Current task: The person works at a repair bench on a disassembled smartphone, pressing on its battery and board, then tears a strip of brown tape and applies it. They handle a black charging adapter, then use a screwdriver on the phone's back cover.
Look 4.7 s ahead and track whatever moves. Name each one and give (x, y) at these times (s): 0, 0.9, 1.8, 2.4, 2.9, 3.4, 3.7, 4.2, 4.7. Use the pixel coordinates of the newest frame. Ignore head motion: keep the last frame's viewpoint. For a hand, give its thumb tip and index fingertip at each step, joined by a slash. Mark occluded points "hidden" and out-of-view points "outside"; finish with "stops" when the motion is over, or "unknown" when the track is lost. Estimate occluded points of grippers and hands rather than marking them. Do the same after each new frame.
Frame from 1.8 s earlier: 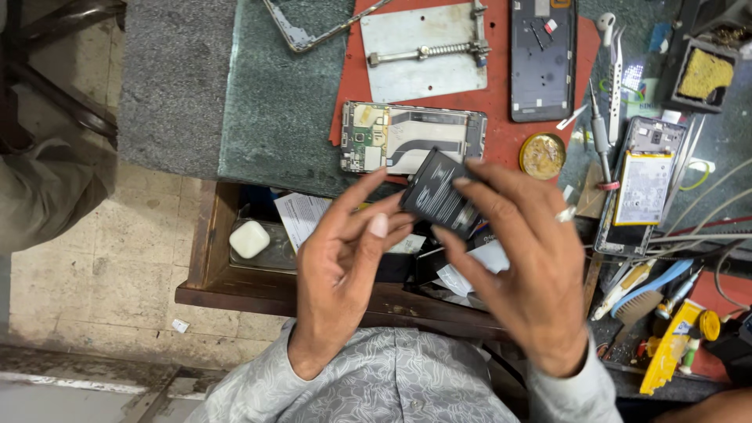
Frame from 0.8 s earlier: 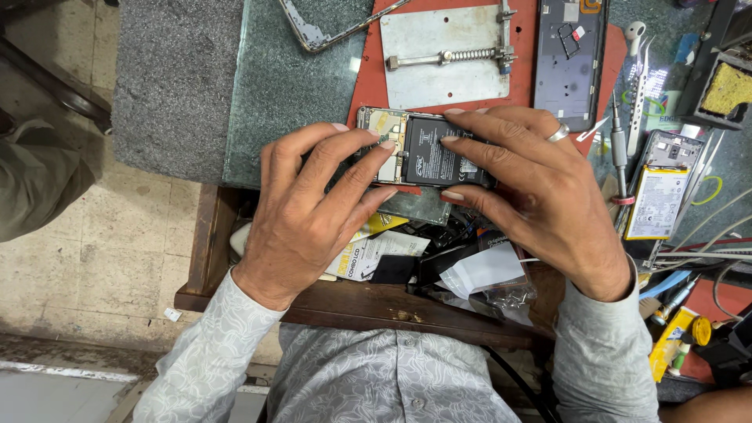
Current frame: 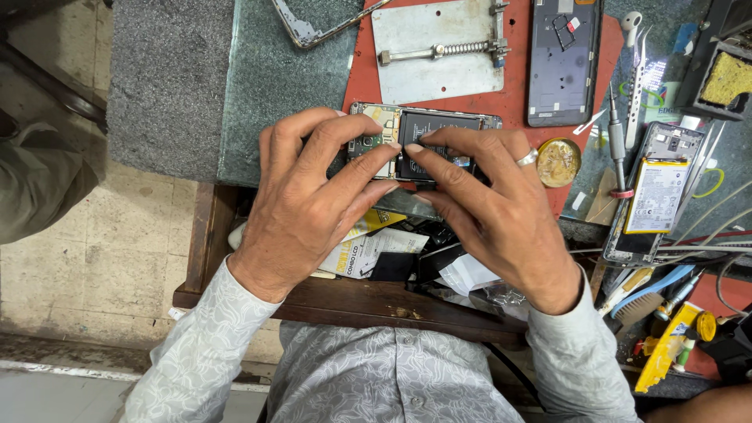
black phone battery: (439, 148) (450, 136) (451, 128) (451, 127) (450, 127) (450, 129) (451, 130) (447, 129) (442, 122)
opened smartphone with green circuit board: (423, 145) (434, 134) (435, 124) (436, 124) (435, 124) (435, 127) (436, 127) (432, 128) (429, 120)
left hand: (391, 195)/(390, 148) (397, 182)/(398, 142) (394, 174)/(400, 139) (393, 173)/(402, 133) (394, 172)/(395, 140) (390, 178)/(398, 142) (391, 180)/(395, 142) (391, 170)/(384, 144) (377, 170)/(382, 127)
right hand: (427, 202)/(418, 150) (424, 192)/(423, 148) (425, 177)/(426, 143) (418, 185)/(421, 142) (417, 182)/(411, 147) (415, 185)/(411, 152) (417, 184)/(413, 151) (415, 184)/(408, 149) (410, 177)/(402, 144)

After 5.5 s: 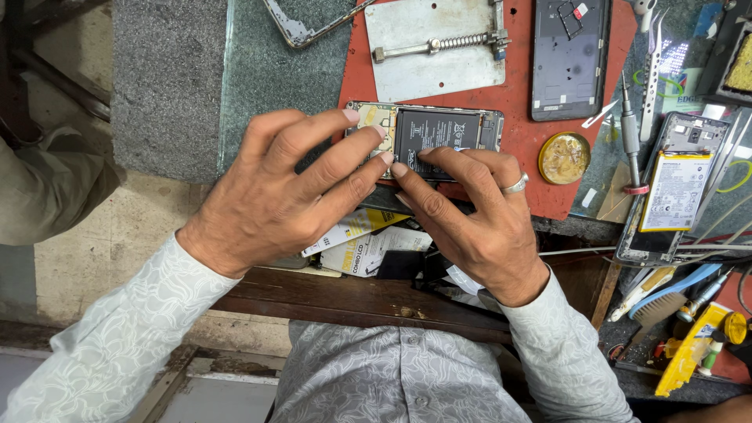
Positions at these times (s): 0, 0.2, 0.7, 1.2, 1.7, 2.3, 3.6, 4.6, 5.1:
black phone battery: (438, 145) (437, 146) (439, 139) (440, 137) (443, 138) (443, 137) (441, 147) (478, 137) (456, 182)
opened smartphone with green circuit board: (424, 142) (423, 143) (426, 136) (426, 134) (429, 136) (429, 134) (427, 144) (461, 133) (450, 160)
left hand: (362, 180)/(381, 157) (366, 177)/(372, 161) (382, 189)/(383, 153) (393, 194)/(396, 163) (396, 201)/(399, 165) (396, 194)/(397, 167) (394, 192)/(347, 108) (473, 227)/(355, 77) (431, 213)/(464, 111)
right hand: (406, 195)/(397, 167) (406, 195)/(397, 167) (426, 185)/(420, 157) (448, 183)/(428, 155) (448, 187)/(426, 157) (473, 169)/(469, 144) (458, 179)/(469, 155) (500, 169)/(510, 136) (432, 248)/(473, 203)

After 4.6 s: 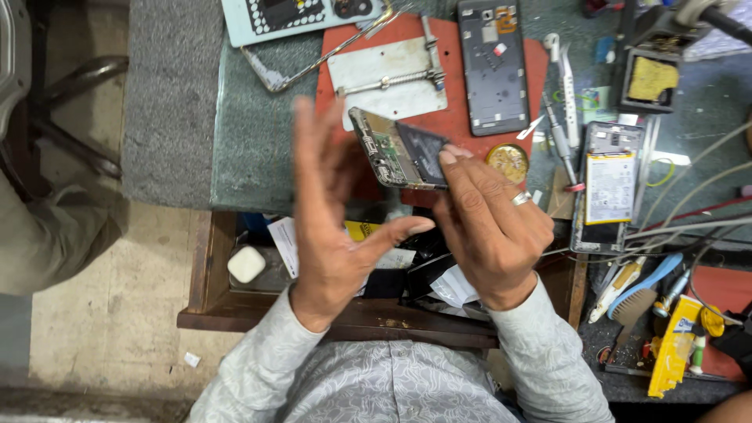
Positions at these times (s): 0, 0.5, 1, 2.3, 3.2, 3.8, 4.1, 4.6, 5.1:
black phone battery: (425, 155) (405, 192) hidden hidden hidden hidden hidden hidden hidden
opened smartphone with green circuit board: (411, 153) (398, 174) (405, 152) stops
left hand: (425, 228)/(312, 114) (384, 218)/(413, 134) (415, 220)/(389, 110) (420, 209)/(400, 99) (421, 214)/(396, 100) (420, 215)/(400, 100) (421, 214)/(400, 99) (419, 213)/(398, 99) (425, 206)/(393, 93)
right hand: (450, 181)/(449, 151) (394, 251)/(419, 207) (437, 210)/(431, 194) (445, 177)/(437, 172) (447, 180)/(441, 176) (445, 181)/(440, 176) (445, 181)/(439, 179) (443, 181)/(438, 178) (447, 172)/(435, 167)

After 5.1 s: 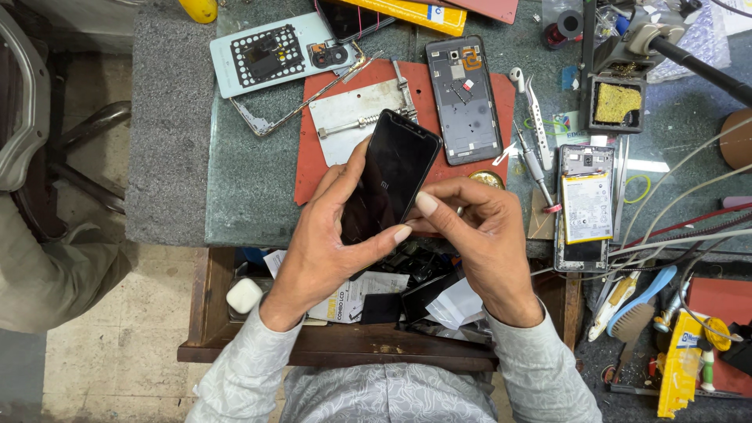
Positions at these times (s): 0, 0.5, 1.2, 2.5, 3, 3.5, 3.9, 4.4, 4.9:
opened smartphone with green circuit board: (389, 182) (401, 176) (379, 197) stops
roll of brown tape: (738, 140) (738, 140) (738, 140) (738, 140) (738, 140) (564, 242) (453, 307) (421, 290) (407, 314)
left hand: (406, 236)/(371, 134) (401, 251)/(338, 150) (297, 241)/(294, 210) (274, 241)/(280, 219) (292, 242)/(299, 222) (310, 258)/(323, 233) (429, 341)/(425, 324) (412, 359)/(399, 336) (398, 344)/(388, 319)
right hand: (426, 203)/(416, 198) (415, 210)/(422, 187) (397, 243)/(386, 209) unknown

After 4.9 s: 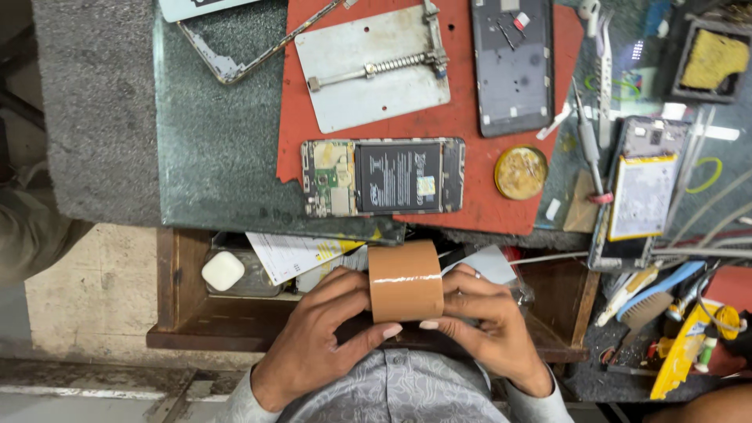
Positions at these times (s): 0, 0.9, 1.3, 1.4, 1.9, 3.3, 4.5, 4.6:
black phone battery: (398, 177) (398, 177) (403, 186) (404, 186) (404, 185) (405, 200) (404, 185) (404, 185)
opened smartphone with green circuit board: (383, 177) (382, 176) (385, 183) (386, 183) (386, 181) (387, 193) (388, 181) (388, 181)
roll of brown tape: (405, 281) (394, 296) (395, 294) (394, 294) (391, 292) (389, 294) (394, 269) (394, 269)
left hand: (397, 334)/(387, 306) (380, 312)/(359, 312) (384, 317)/(365, 307) (385, 317)/(364, 311) (383, 315)/(362, 310) (383, 317)/(363, 310) (373, 303)/(376, 288) (375, 306)/(381, 292)
right hand: (431, 331)/(424, 310) (430, 221)/(459, 121) (432, 224)/(462, 132) (432, 224)/(466, 135) (430, 224)/(474, 136) (427, 247)/(504, 158) (474, 278)/(471, 267) (450, 304)/(453, 277)

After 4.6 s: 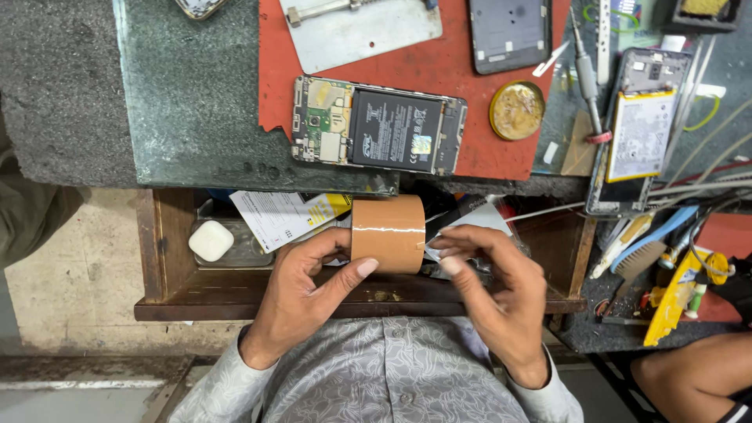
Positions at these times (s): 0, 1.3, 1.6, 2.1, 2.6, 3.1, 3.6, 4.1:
roll of brown tape: (388, 235) (417, 260) (437, 266) (481, 277) (503, 304) (466, 277) (479, 257) (468, 291)
small strip of brown tape: hidden hidden (524, 265) (527, 361) (541, 362) (470, 247) (472, 261) (532, 300)
left hand: (370, 264)/(375, 251) (402, 308)/(390, 292) (410, 319)/(404, 307) (410, 325)/(410, 276) (503, 348)/(513, 323) (467, 268)/(466, 260) (477, 284)/(473, 272) (453, 346)/(455, 289)
right hand: (447, 258)/(449, 231) (480, 272)/(481, 271) (534, 254)/(538, 259) (523, 326)/(537, 344) (542, 328)/(569, 340) (470, 295)/(519, 284) (479, 274)/(494, 266) (498, 292)/(514, 287)

